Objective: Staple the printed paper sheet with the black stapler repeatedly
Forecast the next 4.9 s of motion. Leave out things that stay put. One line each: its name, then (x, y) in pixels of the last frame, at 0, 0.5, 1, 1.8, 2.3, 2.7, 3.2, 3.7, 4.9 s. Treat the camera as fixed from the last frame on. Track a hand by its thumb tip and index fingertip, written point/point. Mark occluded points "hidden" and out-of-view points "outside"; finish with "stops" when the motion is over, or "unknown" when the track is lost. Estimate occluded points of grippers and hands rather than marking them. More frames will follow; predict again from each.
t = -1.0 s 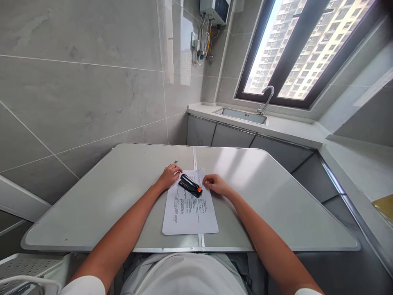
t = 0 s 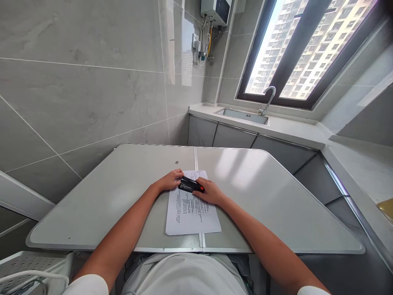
black stapler with orange button: (192, 185) (195, 180) stops
left hand: (179, 182)/(186, 181) (187, 187)/(185, 182) (187, 187)/(186, 181) (188, 187)/(186, 182) (188, 186)/(186, 182) (187, 186)/(186, 182) (187, 186)/(185, 182) (188, 187)/(186, 182) (186, 173)/(189, 173)
right hand: (195, 192)/(196, 187) (199, 184)/(199, 179) (202, 182)/(200, 176) (212, 175)/(211, 181) (211, 176)/(217, 183) (211, 177)/(218, 182) (212, 177)/(219, 181) (208, 174)/(209, 178) (205, 182)/(199, 181)

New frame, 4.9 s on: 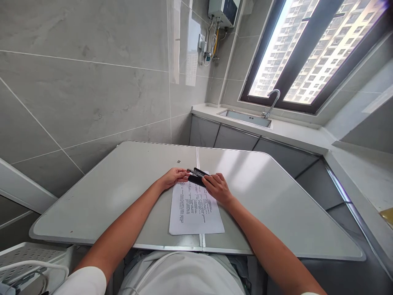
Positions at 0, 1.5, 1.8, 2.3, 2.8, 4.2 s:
black stapler with orange button: (199, 177) (201, 176) (208, 175) (199, 185) stops
left hand: (187, 172)/(190, 173) (186, 170)/(188, 170) (181, 164)/(181, 163) (183, 167)/(182, 162) (190, 177)/(188, 170) (183, 164)/(182, 168)
right hand: (206, 183)/(200, 181) (208, 180)/(204, 178) (208, 177)/(210, 174) (200, 190)/(203, 182) (203, 181)/(203, 172) (219, 171)/(218, 171)

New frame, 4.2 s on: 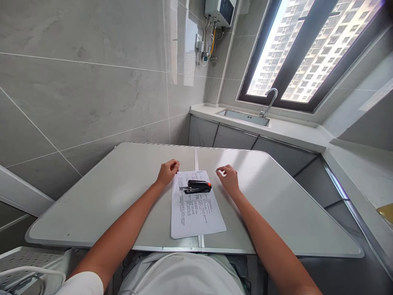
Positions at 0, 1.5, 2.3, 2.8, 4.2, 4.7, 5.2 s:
black stapler with orange button: (198, 187) (198, 187) (198, 187) (196, 186) (203, 180) stops
small strip of metal staples: (178, 161) (178, 161) hidden hidden (189, 170) hidden hidden
left hand: (181, 164)/(181, 169) (178, 171)/(180, 167) (175, 167)/(178, 167) (173, 165)/(174, 168) (189, 173)/(192, 170) (193, 180)/(194, 179) (194, 181)/(195, 180)
right hand: (218, 171)/(217, 171) (221, 175)/(220, 172) (216, 172)/(214, 168) (197, 191)/(192, 179) (203, 183)/(201, 175) stops

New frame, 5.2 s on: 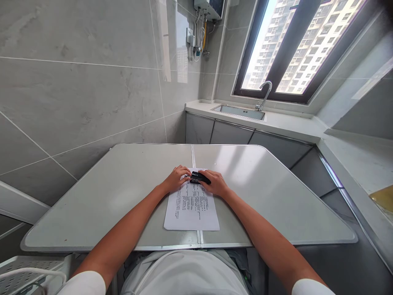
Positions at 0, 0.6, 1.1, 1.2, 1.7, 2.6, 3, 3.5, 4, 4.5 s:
black stapler with orange button: (200, 178) (201, 176) (204, 176) (204, 175) (206, 178) (202, 182) (202, 182) (200, 184) (201, 181) (217, 167)
left hand: (190, 179)/(192, 178) (190, 177)/(191, 175) (189, 176)/(190, 174) (188, 176)/(189, 174) (186, 181)/(186, 179) (191, 187)/(189, 181) (192, 188)/(189, 180) (193, 189)/(190, 179) (194, 184)/(190, 179) (187, 177)/(187, 170)
right hand: (200, 181)/(198, 173) (201, 179)/(200, 171) (203, 178)/(202, 170) (204, 178)/(202, 170) (204, 181)/(202, 172) (201, 186)/(198, 176) (201, 186)/(198, 177) (199, 187)/(197, 178) (199, 184)/(197, 176) (216, 168)/(215, 163)

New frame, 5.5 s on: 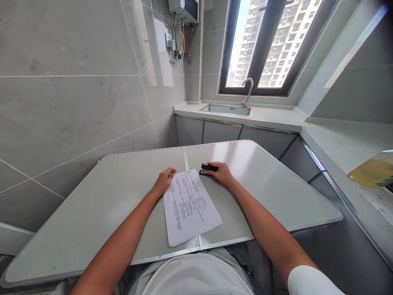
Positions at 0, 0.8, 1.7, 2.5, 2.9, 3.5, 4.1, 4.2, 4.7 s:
black stapler with orange button: (209, 169) (208, 171) (207, 173) stops
printed white paper sheet: (190, 206) (186, 215) stops
left hand: (172, 175)/(177, 173) (176, 177)/(179, 178) (195, 191)/(200, 180) stops
right hand: (207, 171)/(206, 165) (207, 174)/(205, 167) (204, 173)/(199, 168) (203, 173)/(197, 169) (203, 173)/(197, 169) (202, 174)/(196, 170) (203, 174)/(197, 173) (203, 174)/(197, 174) (204, 173)/(199, 169)

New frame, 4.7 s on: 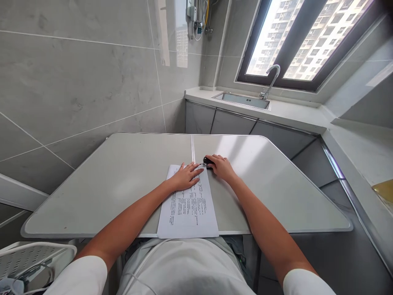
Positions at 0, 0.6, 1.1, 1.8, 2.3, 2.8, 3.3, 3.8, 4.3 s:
black stapler with orange button: (209, 162) (215, 160) (198, 165) (201, 175) (224, 174) stops
printed white paper sheet: (188, 202) (188, 202) (188, 202) (203, 196) (222, 192) stops
left hand: (199, 179)/(204, 170) (198, 177)/(202, 169) (171, 158)/(177, 157) (169, 162)/(175, 161) (169, 163)/(175, 161) (170, 155)/(171, 155) (162, 150)/(162, 156) (161, 155)/(165, 155) (161, 158)/(166, 157)
right hand: (211, 163)/(205, 158) (219, 162)/(216, 157) (198, 167)/(197, 162) (206, 180)/(197, 170) (224, 180)/(223, 176) (237, 158)/(240, 163) (236, 160)/(237, 164) stops

